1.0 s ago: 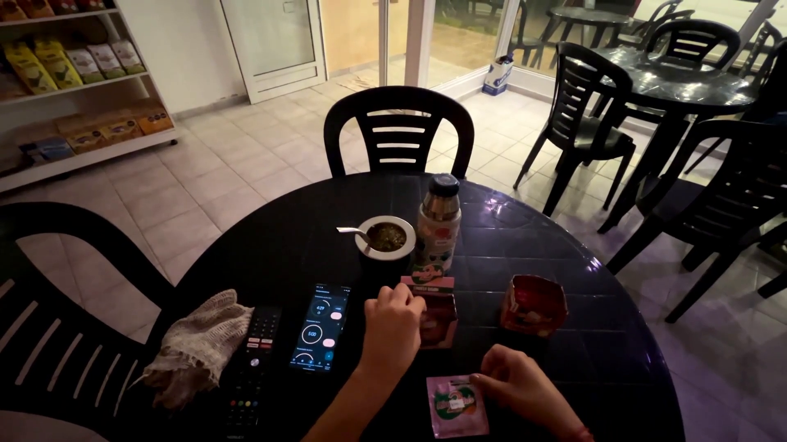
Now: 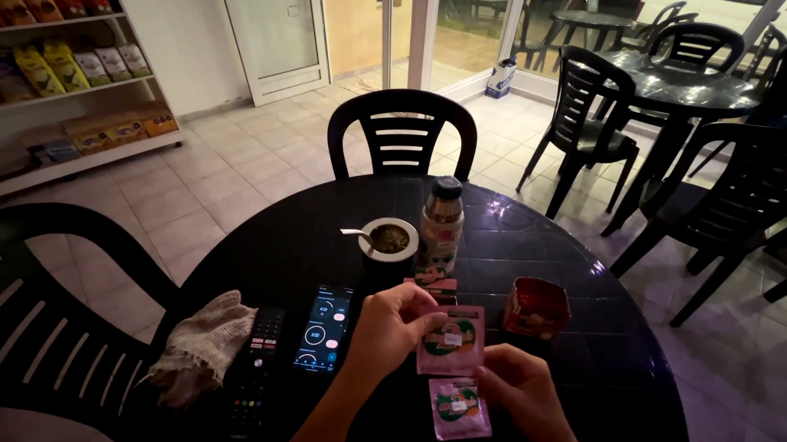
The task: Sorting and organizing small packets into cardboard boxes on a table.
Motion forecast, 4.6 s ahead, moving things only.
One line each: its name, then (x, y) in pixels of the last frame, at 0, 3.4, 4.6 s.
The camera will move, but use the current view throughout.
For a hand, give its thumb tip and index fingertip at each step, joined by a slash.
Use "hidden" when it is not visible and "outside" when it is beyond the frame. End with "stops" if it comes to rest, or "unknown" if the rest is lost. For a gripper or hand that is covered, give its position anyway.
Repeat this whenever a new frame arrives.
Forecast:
pink packet with green logo: (450, 340) (453, 330) (480, 322)
black remote control: (256, 368) (259, 332) (274, 336)
left hand: (446, 320)/(440, 314) (266, 317)/(255, 304) (472, 349)/(477, 320)
right hand: (475, 370)/(468, 363) (471, 355)/(471, 356) (509, 346)/(494, 338)

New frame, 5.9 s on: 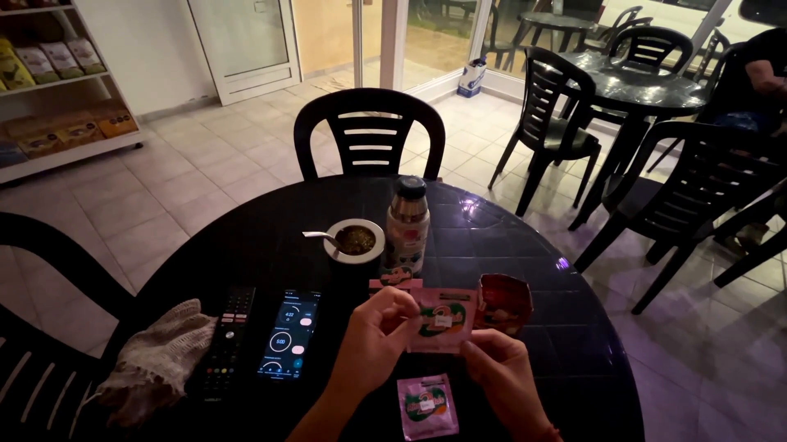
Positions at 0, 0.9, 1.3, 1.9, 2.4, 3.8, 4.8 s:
left hand: (422, 319)/(421, 315) (426, 353)/(421, 314) (421, 357)/(421, 309) (419, 356)/(416, 314) (418, 355)/(414, 316) (419, 356)/(415, 323) (471, 349)/(449, 315)
right hand: (464, 344)/(456, 340) (468, 337)/(460, 340) (468, 338)/(460, 338) (471, 340)/(463, 340) (470, 339)/(460, 340) (471, 338)/(461, 339) (453, 359)/(463, 356)

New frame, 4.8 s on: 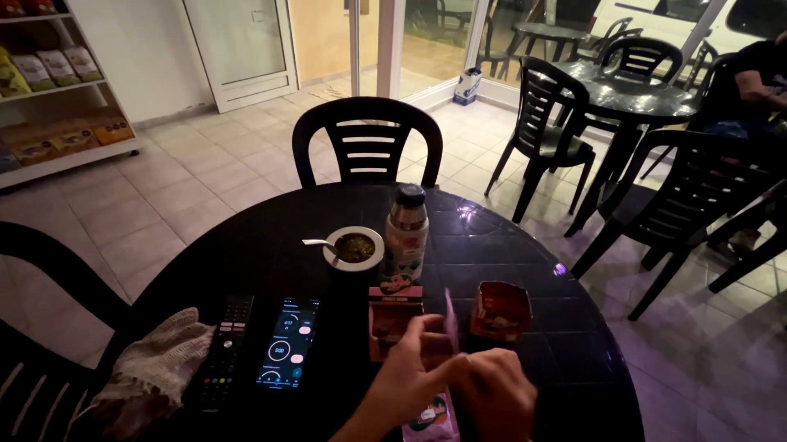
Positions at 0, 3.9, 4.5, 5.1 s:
pink packet with green logo: (451, 323) (436, 341) (460, 311) (469, 314)
left hand: (471, 356)/(448, 322) (456, 368)/(458, 370) (472, 343)/(470, 328) (472, 339)/(459, 343)
right hand: (453, 366)/(463, 364) (455, 347)/(480, 372) (478, 326)/(485, 344) (487, 313)/(469, 324)

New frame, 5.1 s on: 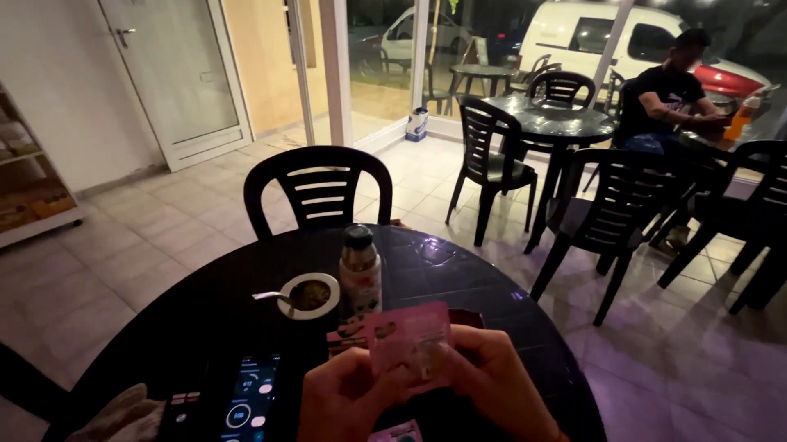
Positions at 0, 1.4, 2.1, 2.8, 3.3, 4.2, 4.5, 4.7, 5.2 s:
pink packet with green logo: (409, 347) (401, 337) (402, 336) (407, 332) stops
left hand: (414, 372)/(404, 378) (396, 364)/(388, 336) (402, 362)/(388, 341) (374, 352)/(379, 345) stops
right hand: (425, 344)/(412, 357) (427, 344)/(420, 353) (427, 344)/(423, 357) (443, 333)/(429, 352) (445, 337)/(437, 344) (443, 334)/(435, 342) (442, 335)/(434, 342) (442, 333)/(436, 342) (445, 335)/(439, 350)

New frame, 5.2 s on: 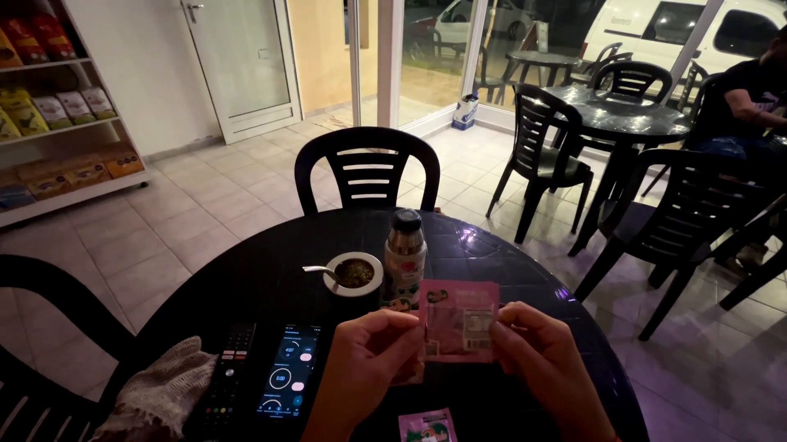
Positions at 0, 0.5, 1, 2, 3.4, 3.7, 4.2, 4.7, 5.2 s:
pink packet with green logo: (459, 320) (456, 319) (450, 321) outside (429, 435) stops
pink packet with green logo: hidden hidden hidden hidden hidden hidden hidden (417, 341) (432, 324)
left hand: (422, 334)/(430, 329) (420, 333)/(427, 331) (453, 337)/(452, 341) (385, 345)/(382, 341) (388, 353)/(384, 345) (394, 352)/(389, 345) (376, 344)/(389, 337) (397, 322)/(398, 315) (427, 340)/(399, 297)
right hand: (495, 328)/(488, 341) (493, 330)/(485, 338) (433, 360)/(435, 354) (425, 415)/(424, 425) (441, 388)/(448, 381) (440, 387)/(446, 377) (439, 375)/(455, 365) (442, 350)/(441, 330) (463, 338)/(457, 329)

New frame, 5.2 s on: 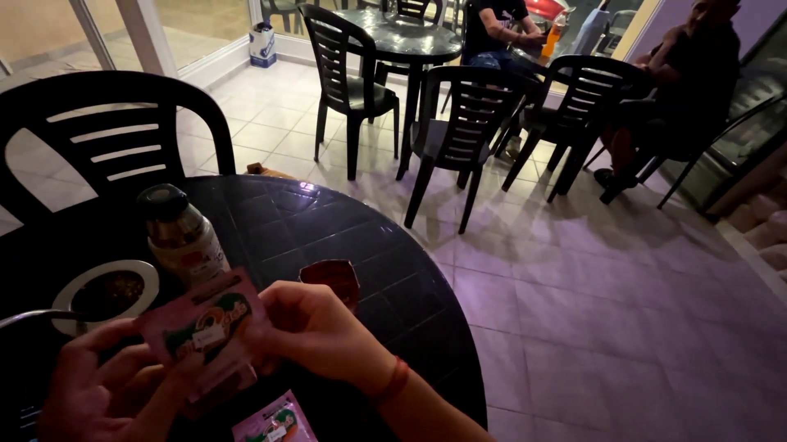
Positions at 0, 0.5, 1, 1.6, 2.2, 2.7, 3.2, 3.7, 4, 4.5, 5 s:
left hand: (206, 357)/(147, 317) (196, 364)/(158, 332) (194, 371)/(163, 335) (190, 370)/(172, 342) (189, 374)/(176, 349) (188, 380)/(172, 350) (187, 386)/(177, 353) (189, 378)/(171, 350) (190, 380)/(176, 353) stops
right hand: (250, 336)/(245, 325) (255, 350)/(239, 337) (260, 348)/(242, 339) (262, 345)/(242, 338) (263, 346)/(249, 340) (261, 345)/(247, 340) (260, 346)/(245, 341) (259, 349)/(244, 341) stops

